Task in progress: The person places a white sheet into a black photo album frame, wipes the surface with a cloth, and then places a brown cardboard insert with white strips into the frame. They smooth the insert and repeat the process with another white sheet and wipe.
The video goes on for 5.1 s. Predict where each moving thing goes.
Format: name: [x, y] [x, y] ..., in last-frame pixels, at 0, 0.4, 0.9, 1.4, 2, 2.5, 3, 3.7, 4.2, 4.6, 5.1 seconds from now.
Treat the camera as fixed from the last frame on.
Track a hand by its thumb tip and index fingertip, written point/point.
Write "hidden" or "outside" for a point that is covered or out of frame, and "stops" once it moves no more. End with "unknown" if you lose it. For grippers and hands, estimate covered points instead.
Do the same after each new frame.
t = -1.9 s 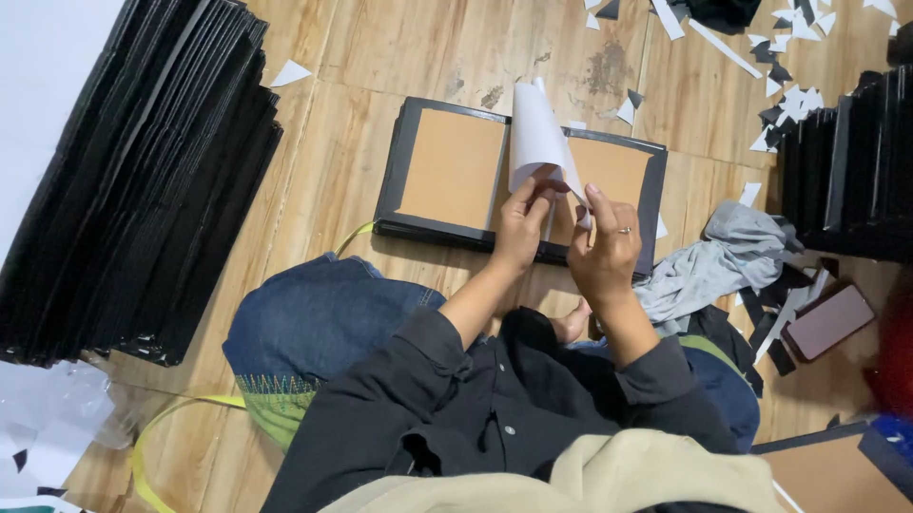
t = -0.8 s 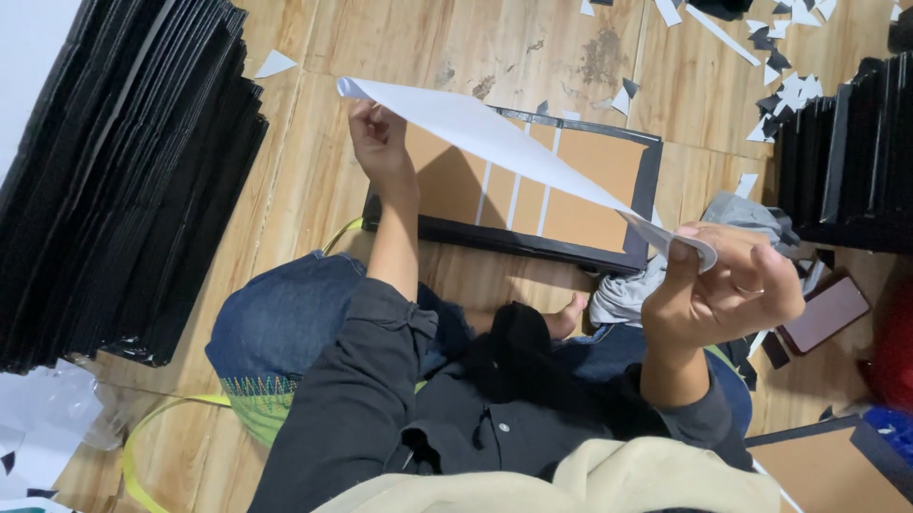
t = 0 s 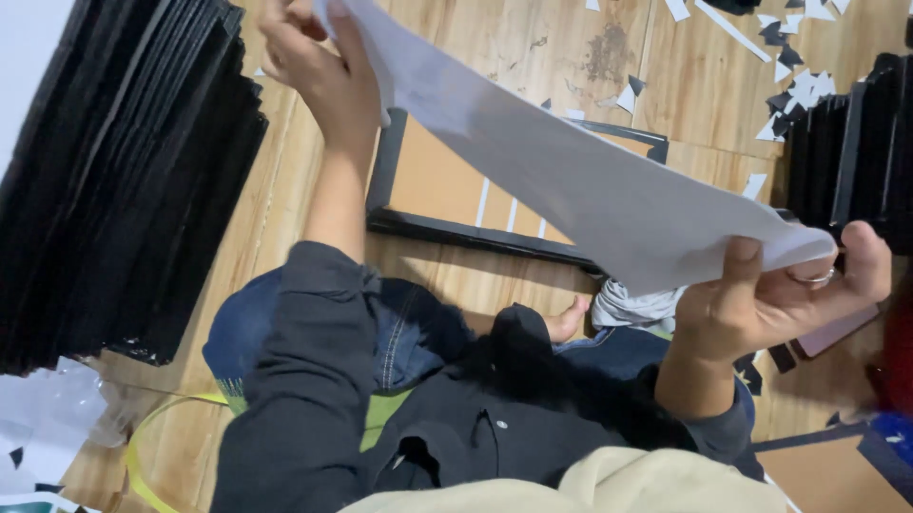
white paper sheet: [549, 168] [530, 161] [543, 157] [526, 201] [526, 183] stops
left hand: [332, 11]/outside [334, 59]/[305, 24] [357, 57]/[317, 28] [371, 135]/[390, 134] [374, 137]/[403, 108] [383, 142]/[406, 113] [385, 131]/[409, 114] [392, 126]/[402, 108] [376, 137]/[401, 116] [564, 165]/[562, 137] [461, 123]/[451, 94]
right hand: [753, 241]/[845, 240] [716, 229]/[807, 220] [742, 189]/[838, 179] [673, 198]/[679, 187] [655, 171]/[655, 164] [655, 179]/[655, 168] [657, 162]/[660, 152] [656, 163]/[657, 157] [637, 175]/[667, 147] [562, 175]/[587, 138] [635, 182]/[675, 170]

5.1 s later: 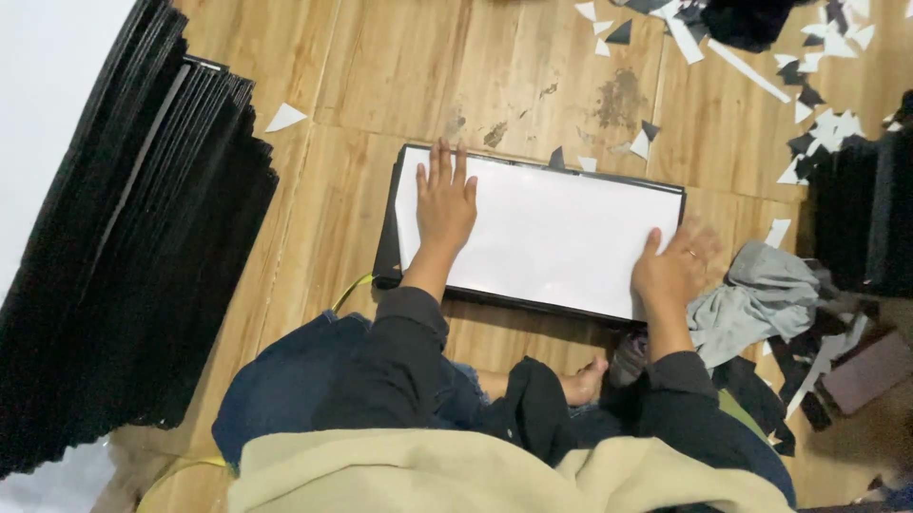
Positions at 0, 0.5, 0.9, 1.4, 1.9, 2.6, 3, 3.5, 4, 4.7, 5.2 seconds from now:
gray cloth: [749, 302] [715, 315] [837, 293] [566, 262] [662, 253] [627, 252] [630, 253] [608, 280] [607, 234] [584, 290] [570, 241]
left hand: [474, 177]/[463, 148] [450, 196]/[427, 158] [457, 200]/[436, 163] [427, 184]/[419, 153] [426, 185]/[406, 155] stops
right hand: [653, 232]/[695, 219] [771, 280]/[785, 273] [811, 308]/[850, 278] [454, 240]/[469, 199] [645, 228]/[670, 200] [547, 243]/[546, 215] [558, 248]/[564, 226] [526, 283]/[524, 243] [556, 209]/[552, 187] [484, 278]/[489, 246] [469, 222]/[495, 186]

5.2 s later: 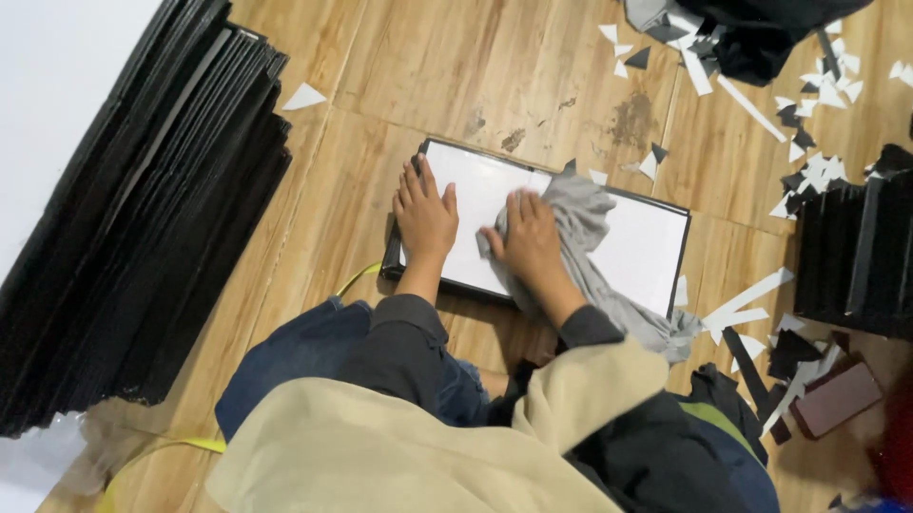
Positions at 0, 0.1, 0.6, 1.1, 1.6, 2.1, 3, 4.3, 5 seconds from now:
gray cloth: [585, 256] [581, 273] [602, 338] [601, 273] [607, 291] [637, 299] [569, 282] [632, 289] [586, 289]
left hand: [452, 186]/[422, 159] [453, 187]/[421, 160] [467, 196]/[425, 162] [481, 198]/[439, 159] [475, 191]/[437, 155] [543, 229]/[539, 189] [462, 192]/[427, 162] stops
right hand: [483, 228]/[512, 195] [484, 247]/[506, 217] [532, 299]/[548, 282] [542, 238]/[584, 205] [567, 272]/[577, 234] [603, 264]/[632, 235] [521, 274]/[533, 218] [582, 268]/[619, 230] [514, 284]/[524, 241]

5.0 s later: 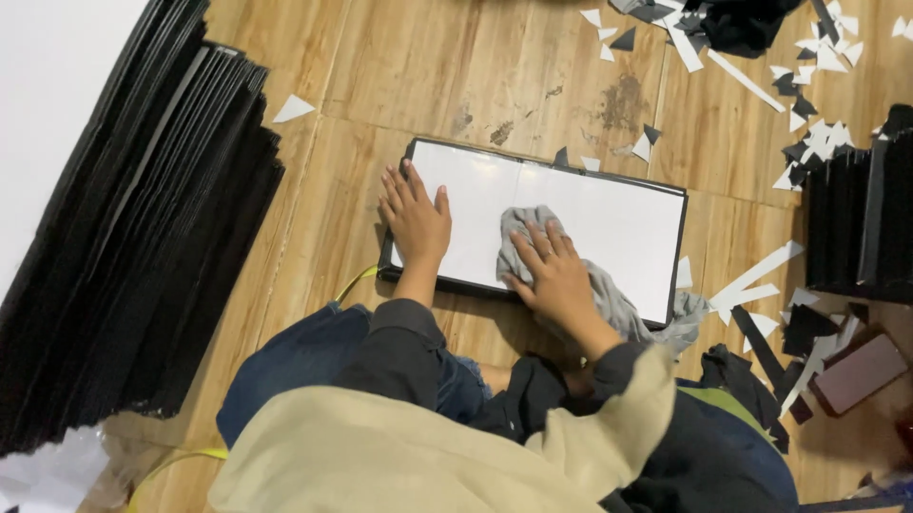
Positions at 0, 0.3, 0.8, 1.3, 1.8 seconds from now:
gray cloth: [578, 278] [604, 242] [717, 311] [553, 268] [591, 238]
left hand: [443, 190]/[407, 167] [411, 188]/[387, 184] [397, 190]/[379, 184] [392, 178]/[382, 175] [397, 180]/[382, 178]
right hand: [505, 278]/[511, 234] [580, 214]/[595, 181] [794, 259]/[804, 280] [439, 240]/[422, 203] [535, 187]/[540, 150]

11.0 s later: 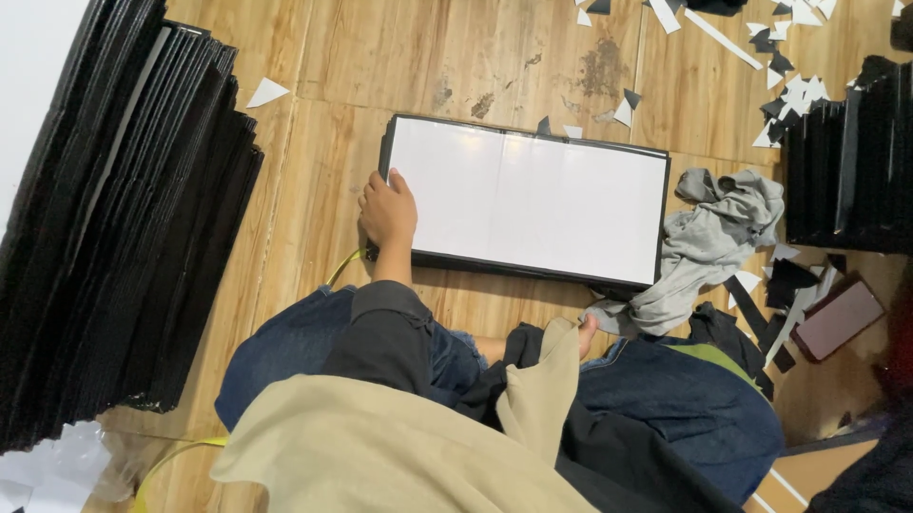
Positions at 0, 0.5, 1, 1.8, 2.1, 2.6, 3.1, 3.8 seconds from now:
black-edged cardboard cover with white strips: [813, 477] [813, 477] [819, 101] [501, 167] [494, 177] [495, 186] [498, 222] [511, 205]
left hand: [392, 172]/[378, 178] [393, 173]/[377, 178] [392, 172]/[354, 162] [382, 169]/[351, 162] [381, 169]/[348, 168] [377, 169]/[336, 153] [372, 178]/[354, 178] [405, 165]/[376, 137]

